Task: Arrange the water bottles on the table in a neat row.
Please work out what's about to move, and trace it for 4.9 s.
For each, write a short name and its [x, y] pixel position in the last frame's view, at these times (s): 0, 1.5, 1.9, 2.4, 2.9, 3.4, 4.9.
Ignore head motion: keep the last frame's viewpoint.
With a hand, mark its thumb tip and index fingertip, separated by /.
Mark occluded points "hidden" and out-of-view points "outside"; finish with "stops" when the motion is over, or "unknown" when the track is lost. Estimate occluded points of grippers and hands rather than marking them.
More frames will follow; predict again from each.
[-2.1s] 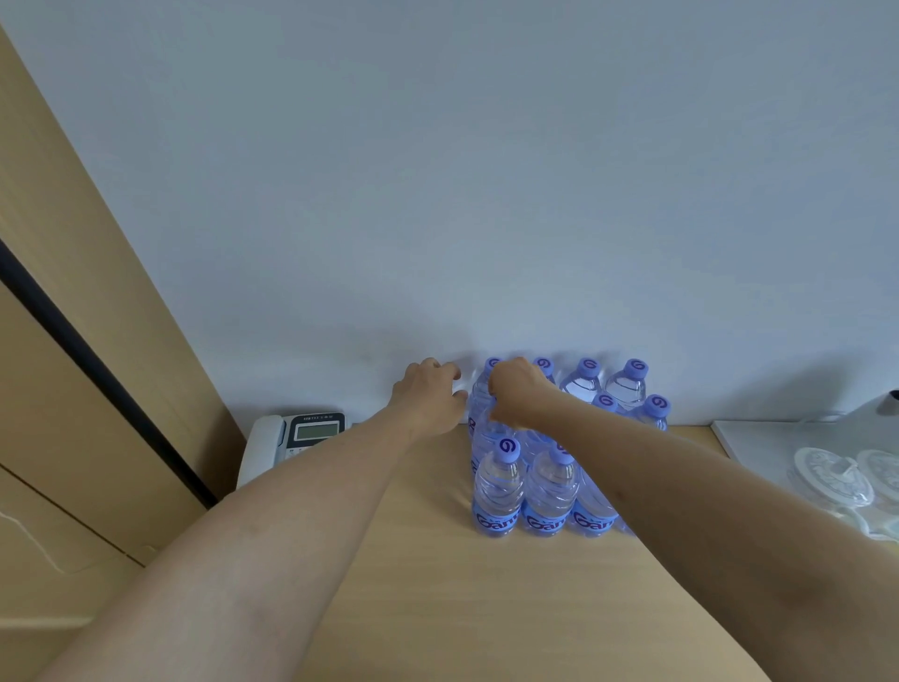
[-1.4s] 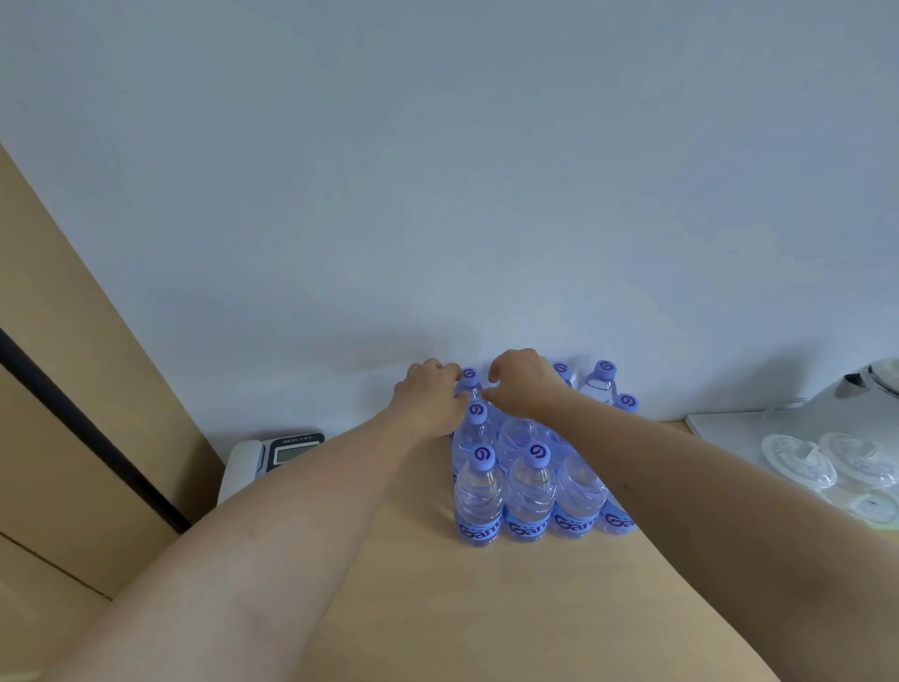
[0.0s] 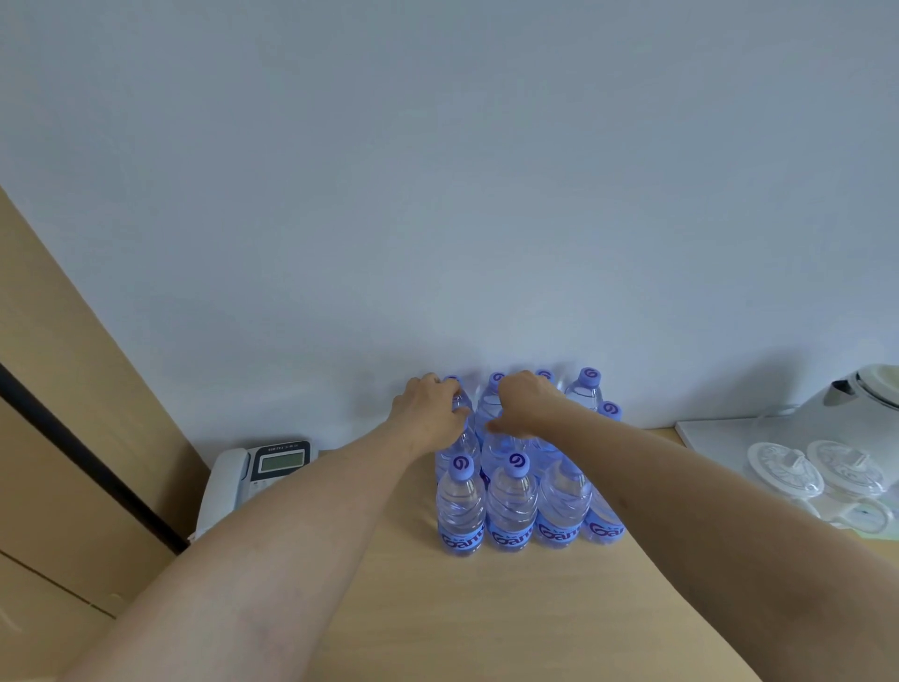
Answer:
clear water bottle with blue cap: [608, 415] [608, 415] [608, 415] [608, 415] [608, 415] [608, 415] [607, 436]
left hand: [461, 403]/[454, 393] [466, 406]/[459, 397] [477, 406]/[471, 392] [514, 392]/[504, 379] [521, 397]/[508, 386] [528, 392]/[515, 377] [549, 392]/[534, 383]
right hand: [496, 422]/[517, 414] [521, 418]/[513, 421] [518, 415]/[521, 412] [548, 409]/[552, 413] [564, 411]/[571, 409] [557, 419]/[573, 410] [598, 403]/[603, 398]

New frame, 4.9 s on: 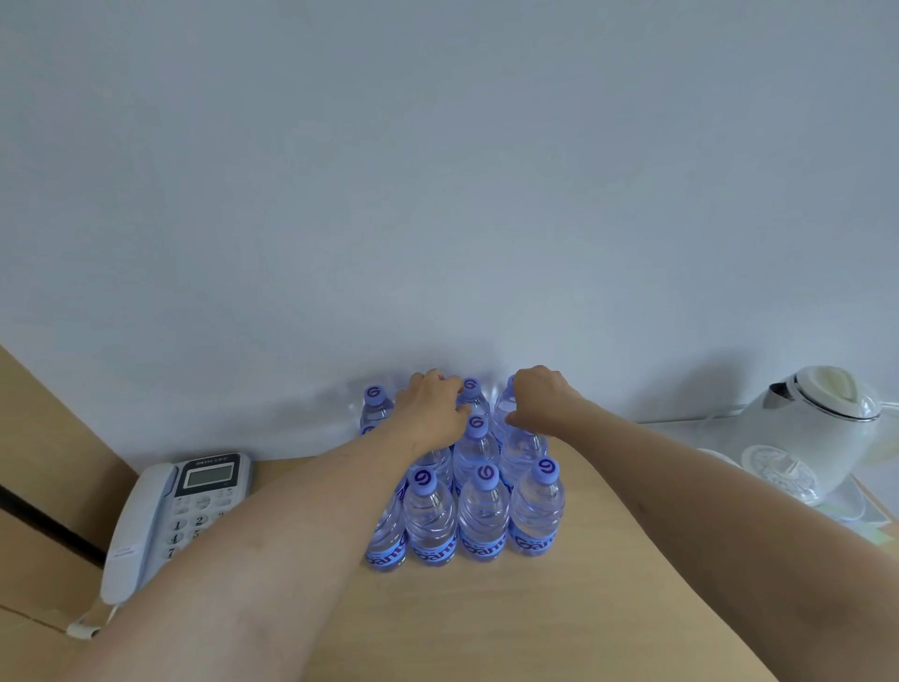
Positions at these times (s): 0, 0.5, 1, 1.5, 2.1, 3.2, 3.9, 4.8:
left hand: [466, 402]/[457, 392] [475, 396]/[467, 380] [472, 395]/[461, 388] [466, 389]/[456, 376] [459, 379]/[451, 365] [414, 381]/[409, 368] stops
right hand: [519, 412]/[526, 406] [517, 425]/[529, 411] [524, 438]/[530, 416] [506, 378]/[525, 381] [523, 390]/[525, 377] [454, 387]/[470, 385] [473, 395]/[475, 385] [457, 398]/[472, 390]

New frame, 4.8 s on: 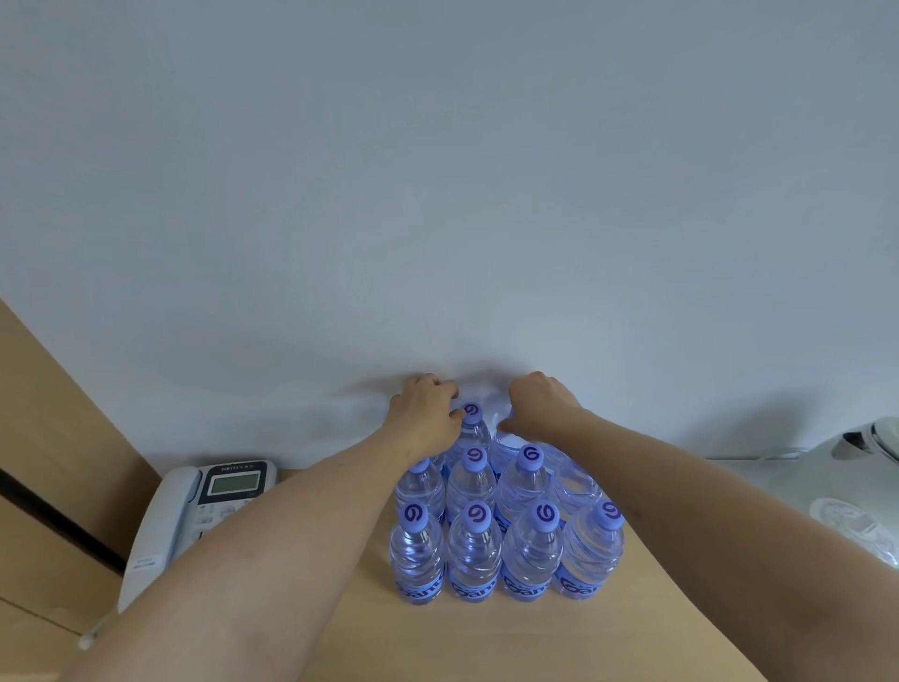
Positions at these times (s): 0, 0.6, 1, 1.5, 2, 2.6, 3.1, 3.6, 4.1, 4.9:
clear water bottle with blue cap: [515, 442] [514, 437] [514, 440] [512, 438] [512, 442] hidden hidden [524, 414] stops
left hand: [460, 404]/[452, 388] [451, 403]/[442, 387] [451, 403]/[443, 386] [452, 402]/[443, 387] [444, 397]/[437, 384] [411, 401]/[408, 391] [405, 405]/[406, 392] [408, 412]/[408, 397] [408, 415]/[403, 396] [401, 409]/[396, 391]
right hand: [507, 423]/[525, 417] [534, 414]/[526, 419] [511, 427]/[523, 418] [528, 420]/[522, 420] [502, 413]/[503, 403] [461, 414]/[474, 411] [475, 417]/[473, 415] [464, 420]/[471, 414] [451, 408]/[470, 409] [453, 407]/[463, 406]

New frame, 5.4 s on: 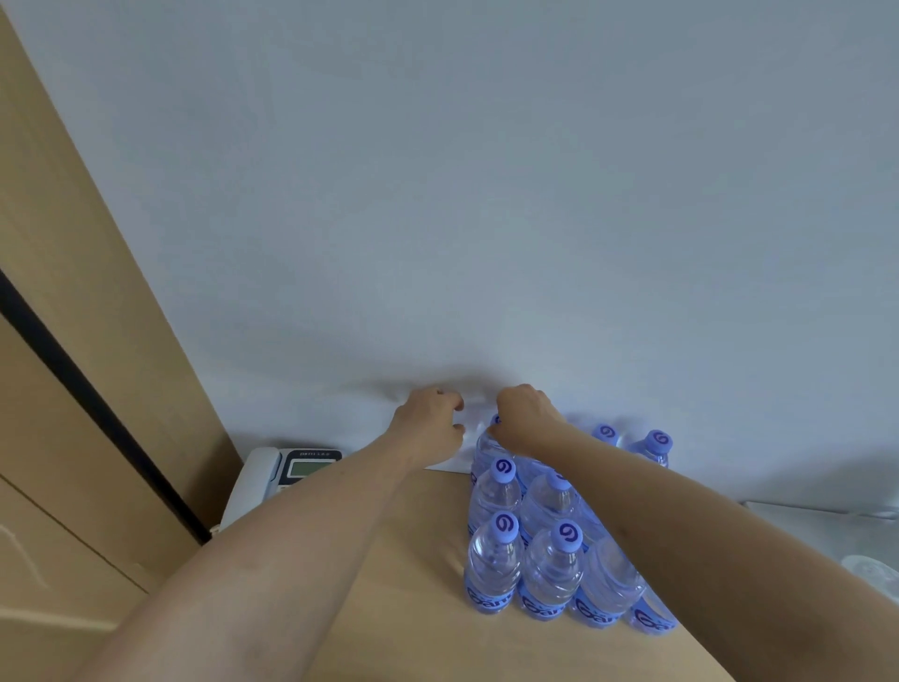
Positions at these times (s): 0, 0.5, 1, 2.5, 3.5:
clear water bottle with blue cap: [489, 449] [489, 448] [489, 449] hidden outside
left hand: [460, 421]/[458, 400] [440, 424]/[446, 402] [434, 427]/[447, 404] [552, 431]/[563, 396] outside
right hand: [505, 424]/[515, 425] [516, 422]/[503, 419] [510, 423]/[499, 418] [591, 470]/[615, 423] unknown

